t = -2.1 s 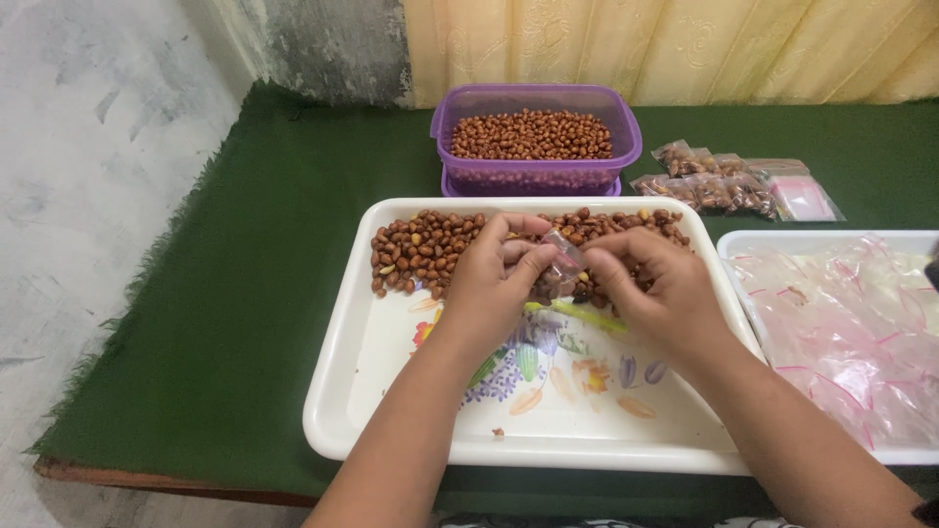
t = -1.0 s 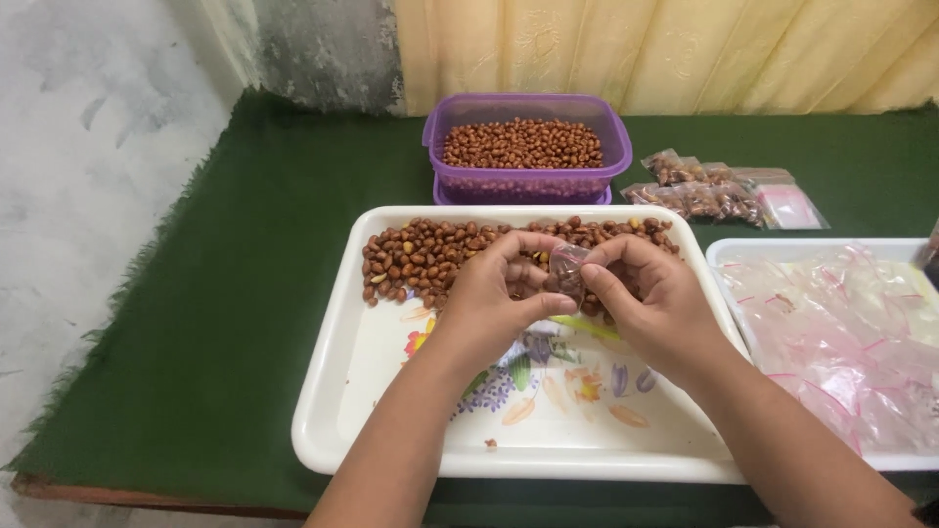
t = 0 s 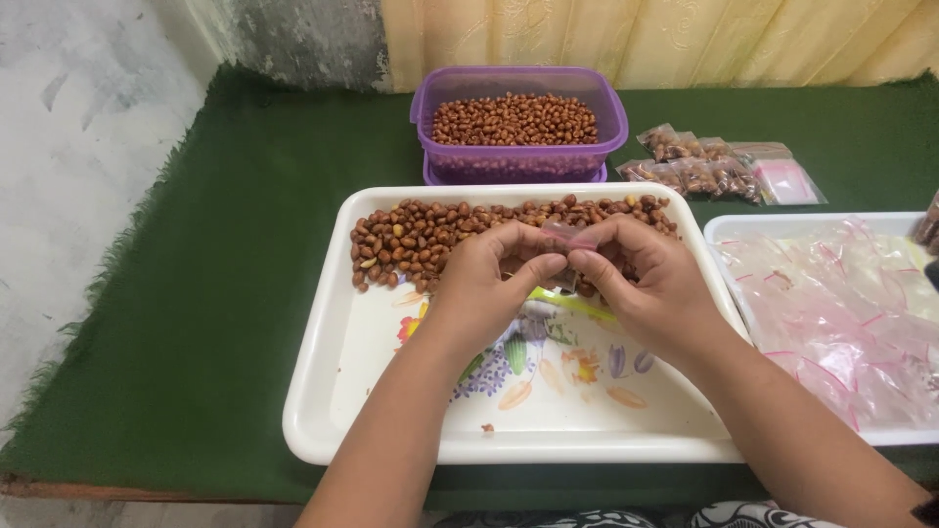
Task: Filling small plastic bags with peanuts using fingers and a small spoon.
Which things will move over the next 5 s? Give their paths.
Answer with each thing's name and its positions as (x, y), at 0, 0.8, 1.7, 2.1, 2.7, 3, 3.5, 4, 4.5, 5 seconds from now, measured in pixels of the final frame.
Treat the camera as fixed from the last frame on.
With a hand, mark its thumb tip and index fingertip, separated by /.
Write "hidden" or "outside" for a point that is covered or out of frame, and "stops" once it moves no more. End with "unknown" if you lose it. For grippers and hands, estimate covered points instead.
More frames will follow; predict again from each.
small zip bag of peanuts: (563, 254) (566, 266) (559, 261) (569, 265) (571, 258) (565, 258) (564, 265) (564, 262) (569, 259) (552, 237)
left hand: (561, 264)/(559, 247) (562, 255)/(559, 254) (565, 259)/(560, 252) (562, 263)/(556, 258) (562, 266)/(558, 254) (559, 262)/(556, 249) (565, 286)/(559, 267) (579, 289)/(560, 243) (555, 256)/(548, 242) (534, 228)/(532, 232)
right hand: (568, 260)/(564, 256) (579, 262)/(577, 267) (575, 261)/(569, 261) (579, 259)/(577, 260) (584, 254)/(581, 256) (577, 264)/(576, 270) (579, 264)/(580, 280) (576, 270)/(576, 283) (594, 244)/(580, 271) (598, 239)/(583, 259)

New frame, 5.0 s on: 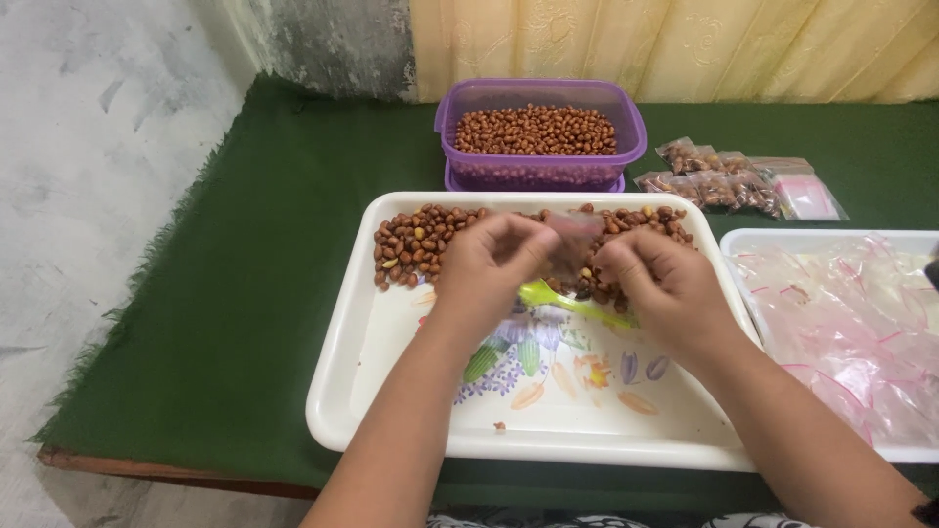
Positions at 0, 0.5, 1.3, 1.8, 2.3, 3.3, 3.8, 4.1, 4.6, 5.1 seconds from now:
small zip bag of peanuts: (569, 245) (478, 218) (438, 200) (452, 211) (461, 219) (465, 230) (457, 226) (458, 228) (487, 240) (498, 242)
small lime-green plastic spoon: (568, 302) (551, 291) (508, 316) (559, 265) (496, 313) (507, 298) (512, 295) (544, 263) (544, 201) (555, 284)
left hand: (552, 236)/(550, 239) (435, 178)/(464, 209) (438, 172)/(398, 171) (453, 189)/(423, 181) (472, 198)/(438, 185) (487, 213)/(455, 192) (482, 211)/(450, 191) (484, 214)/(449, 190) (512, 234)/(474, 196) (530, 239)/(488, 191)
right hand: (615, 248)/(600, 267) (582, 305)/(585, 301) (547, 314)/(535, 309) (598, 277)/(584, 269) (541, 314)/(531, 310) (544, 298)/(538, 298) (544, 297)/(536, 291) (578, 274)/(568, 276) (580, 205)/(570, 200) (574, 248)/(572, 244)

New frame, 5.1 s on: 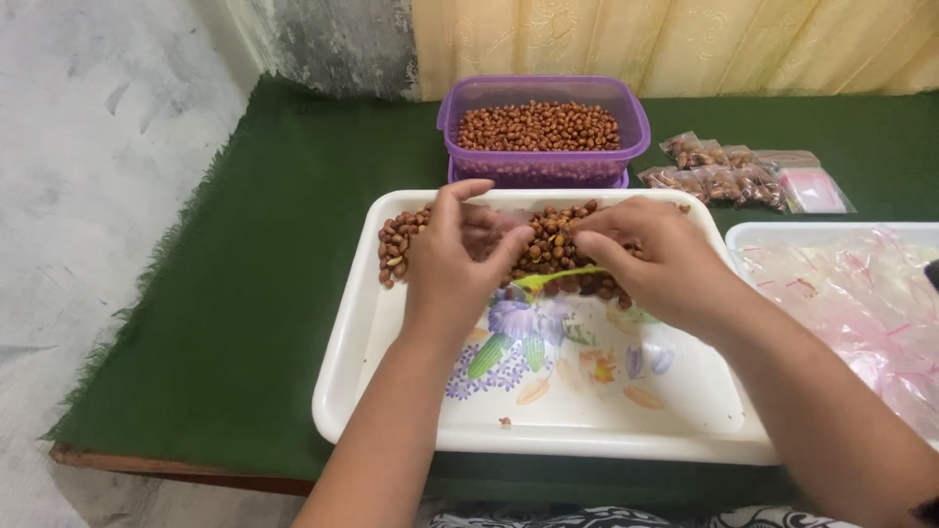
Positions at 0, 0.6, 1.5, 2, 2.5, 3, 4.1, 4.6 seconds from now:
small zip bag of peanuts: (499, 238) (573, 239) (571, 243) (582, 236) (590, 228) (581, 233) (584, 241) (581, 247)
left hand: (531, 234)/(489, 187) (590, 255)/(563, 194) (589, 263)/(568, 208) (579, 262)/(573, 217) (584, 251)/(578, 224) (576, 229)/(570, 229) (576, 234)/(578, 231) (572, 232)/(570, 233)
right hand: (575, 242)/(573, 238) (602, 219)/(596, 231) (584, 238)/(574, 245) (579, 249)/(574, 246) (588, 236)/(581, 245) (586, 247)/(577, 238) (602, 234)/(589, 237) (599, 231)/(593, 227)

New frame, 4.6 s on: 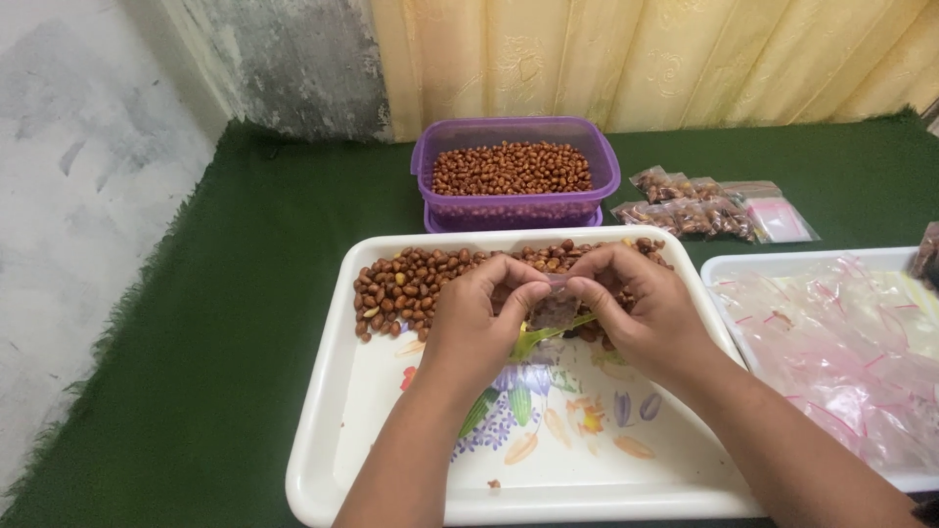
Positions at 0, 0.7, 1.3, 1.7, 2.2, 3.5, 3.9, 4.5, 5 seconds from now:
small zip bag of peanuts: (556, 302) (553, 311) (568, 324) (564, 330) (558, 328) (564, 309) (555, 314) (553, 317) (558, 325)
left hand: (546, 288)/(544, 288) (532, 284)/(532, 285) (540, 291)/(538, 289) (542, 289)/(544, 282) (538, 291)/(538, 287) (553, 308)/(548, 296) (538, 278)/(533, 275) (532, 279)/(530, 282) (548, 287)/(545, 281)
right hand: (573, 285)/(568, 280) (573, 282)/(570, 279) (563, 290)/(565, 294) (563, 291)/(563, 299) (576, 278)/(566, 289) (559, 288)/(556, 292) (577, 285)/(567, 292) stops

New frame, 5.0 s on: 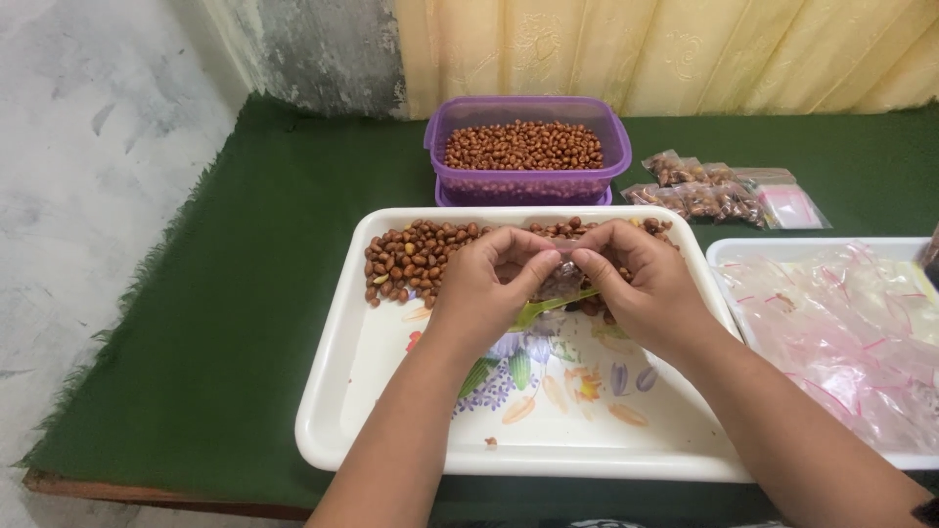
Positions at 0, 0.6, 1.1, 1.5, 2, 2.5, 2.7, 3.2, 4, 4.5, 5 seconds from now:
small zip bag of peanuts: (563, 270) (833, 240) outside outside outside outside outside outside outside outside hidden
empty clear zip bag: hidden hidden hidden hidden hidden hidden (890, 270) (847, 251) (619, 307) (613, 316) (634, 318)
left hand: (557, 260)/(553, 255) (682, 231)/(670, 232) (920, 237)/(898, 246) (891, 214)/(892, 226) (938, 164)/(927, 166) (822, 208)/(820, 205) (737, 223)/(733, 216) (626, 261)/(629, 252) (595, 288)/(600, 281) (585, 279)/(590, 274) (615, 311)/(610, 308)
right hand: (582, 259)/(574, 259) (712, 209)/(701, 210) outside (913, 263)/(911, 246) outside (864, 286)/(915, 296) (894, 257)/(924, 277) (892, 233)/(912, 241) (591, 341)/(614, 257) (593, 330)/(602, 286) (601, 324)/(606, 291)

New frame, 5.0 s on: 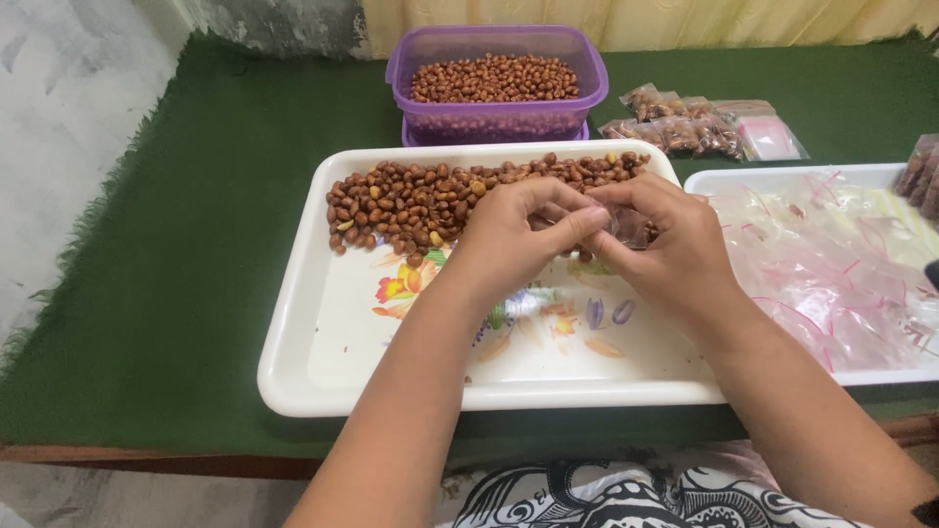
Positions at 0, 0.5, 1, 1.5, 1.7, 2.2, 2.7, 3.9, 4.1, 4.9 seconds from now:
empty clear zip bag: (616, 226) (599, 205) (591, 191) (587, 191) (596, 180) (588, 175) (588, 191) (598, 230) (623, 221) (583, 201)
left hand: (597, 214)/(591, 217) (575, 191)/(579, 204) (571, 180)/(578, 193) (556, 179)/(566, 193) (563, 170)/(572, 187) (554, 157)/(562, 179) (567, 166)/(573, 181) (597, 199)/(590, 191) (619, 215)/(602, 157) (614, 232)/(589, 185)
right hand: (581, 237)/(587, 201) (571, 240)/(598, 176) (639, 184)/(624, 210) (638, 187)/(622, 207) (619, 189)/(599, 223) (603, 213)/(594, 236) (634, 187)/(613, 215) (611, 203)/(601, 209) (631, 203)/(625, 205) (637, 196)/(629, 180)

